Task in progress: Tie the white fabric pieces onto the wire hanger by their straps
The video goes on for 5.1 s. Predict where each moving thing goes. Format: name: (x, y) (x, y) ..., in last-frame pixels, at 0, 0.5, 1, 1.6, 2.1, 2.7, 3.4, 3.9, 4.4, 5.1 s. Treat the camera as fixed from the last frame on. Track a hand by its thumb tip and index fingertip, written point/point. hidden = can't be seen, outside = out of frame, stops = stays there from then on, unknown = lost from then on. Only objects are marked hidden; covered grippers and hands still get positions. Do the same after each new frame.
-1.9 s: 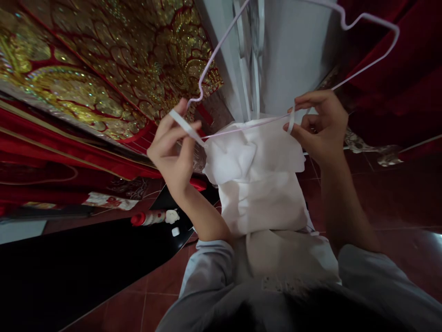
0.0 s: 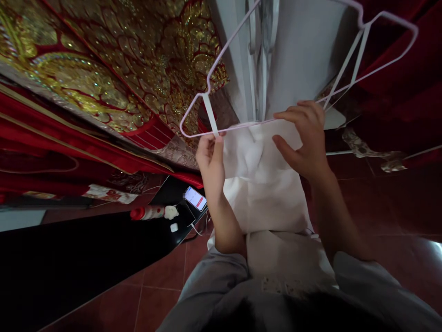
pink wire hanger: (294, 63) (285, 64) (282, 65) (280, 65) (286, 60) (291, 62) (277, 68) (275, 66) (285, 63) (267, 66)
left hand: (220, 134)/(221, 136) (184, 123)/(160, 114) (199, 128)/(207, 131) (200, 130)/(204, 133) (203, 129)/(208, 133) (186, 128)/(166, 113) (188, 121)/(192, 117) (195, 123)/(207, 131) (202, 127)/(213, 135) (216, 133)/(226, 140)
right hand: (270, 142)/(271, 120) (275, 140)/(272, 120) (323, 90)/(306, 94) (333, 62)/(326, 57) unknown

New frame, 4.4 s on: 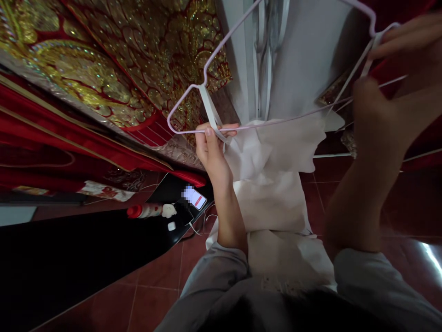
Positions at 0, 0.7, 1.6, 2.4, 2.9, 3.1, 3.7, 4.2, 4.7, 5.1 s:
pink wire hanger: (294, 63) (275, 66) (275, 63) (276, 67) (277, 66) (275, 65) (283, 64) (282, 62) (299, 63) (307, 63)
white fabric garment with straps: (269, 180) (266, 182) (269, 182) (268, 181) (268, 179) (268, 180) (267, 182) (260, 183) (264, 184) (265, 183)
left hand: (207, 124)/(217, 133) (222, 131)/(231, 138) (211, 123)/(222, 134) (215, 125)/(223, 134) (209, 126)/(218, 135) (209, 126)/(218, 137) (216, 125)/(225, 135) (172, 138)/(174, 135) (203, 98)/(197, 105) (198, 117)/(181, 109)

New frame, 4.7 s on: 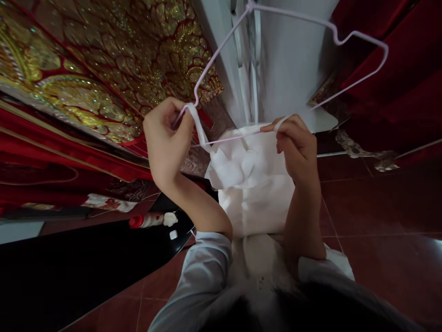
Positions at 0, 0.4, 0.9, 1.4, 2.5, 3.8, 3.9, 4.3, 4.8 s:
pink wire hanger: (273, 76) (279, 76) (274, 74) (273, 72) (272, 75) (260, 78) (259, 78) (262, 77) (263, 73)
white fabric garment with straps: (253, 188) (254, 187) (259, 187) (261, 183) (259, 187) (254, 187) (254, 186) (257, 185) (259, 184)
left hand: (191, 111)/(185, 119) (188, 129)/(172, 123) (203, 137)/(200, 133) (202, 134)/(199, 137) (201, 135)/(199, 137) (193, 132)/(207, 133) (194, 132)/(206, 136) (196, 133)/(207, 137) (192, 135)/(204, 139)
right hand: (276, 133)/(262, 142) (275, 136)/(258, 136) (350, 101)/(366, 90) (357, 74)/(382, 56) (302, 137)/(320, 118) (263, 145)/(273, 124) (284, 134)/(303, 116) (299, 115)/(307, 115) (334, 107)/(343, 56)

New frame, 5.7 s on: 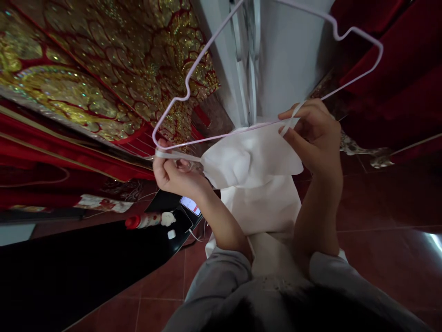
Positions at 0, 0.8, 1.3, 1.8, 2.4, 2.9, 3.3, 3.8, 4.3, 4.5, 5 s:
pink wire hanger: (269, 68) (278, 66) (277, 65) (280, 66) (272, 66) (269, 70) (279, 65) (264, 72) (266, 69) (255, 72) (264, 68)
left hand: (163, 152)/(163, 144) (169, 108)/(162, 106) (184, 125)/(197, 130) (185, 129)/(198, 133) (181, 129)/(191, 136) (185, 130)/(194, 136) (190, 130)/(198, 134) (214, 135)/(222, 144) (148, 122)/(130, 114) (182, 126)/(198, 131) (199, 125)/(214, 137)
right hand: (278, 129)/(278, 121) (272, 135)/(281, 122) (376, 89)/(390, 78) (324, 53)/(319, 50) (320, 100)/(307, 86) (275, 149)/(268, 117) (282, 139)/(291, 94) (269, 128)/(266, 122) (274, 125)/(266, 125) (273, 127)/(263, 126) (341, 58)/(361, 16)

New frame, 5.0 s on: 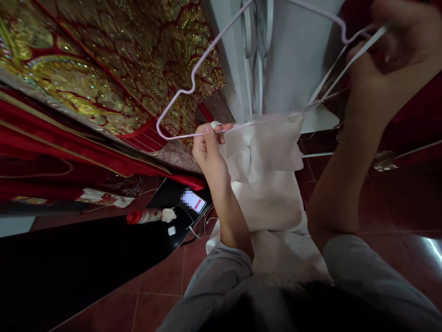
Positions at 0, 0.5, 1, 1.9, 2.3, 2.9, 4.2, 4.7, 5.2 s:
pink wire hanger: (275, 66) (288, 63) (285, 67) (290, 65) (293, 59) (276, 67) (278, 65) (288, 61) (292, 60)
left hand: (206, 122)/(220, 135) (214, 122)/(228, 134) (171, 134)/(160, 126) (198, 128)/(205, 125) (196, 129)/(203, 128) (198, 130)/(202, 129) (187, 125)/(202, 129) (194, 127)/(208, 133) (198, 129)/(210, 133)
right hand: (352, 59)/(377, 15) (302, 104)/(308, 102) (296, 113)/(306, 117) (306, 117)/(326, 99) (370, 58)/(408, 28) (275, 132)/(277, 109) (315, 99)/(301, 82) unknown

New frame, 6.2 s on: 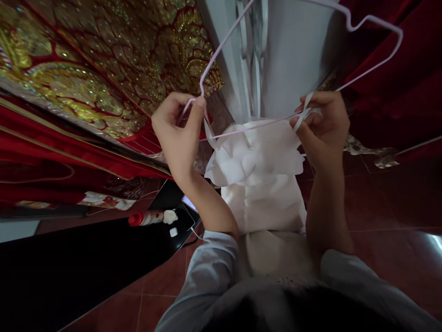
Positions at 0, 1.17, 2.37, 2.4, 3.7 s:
pink wire hanger: (287, 63) (283, 59) (288, 58) (289, 57) (266, 67)
left hand: (199, 99)/(197, 107) (193, 135)/(183, 142) (195, 135)/(186, 142) (196, 135)/(186, 142) (190, 127)/(203, 132)

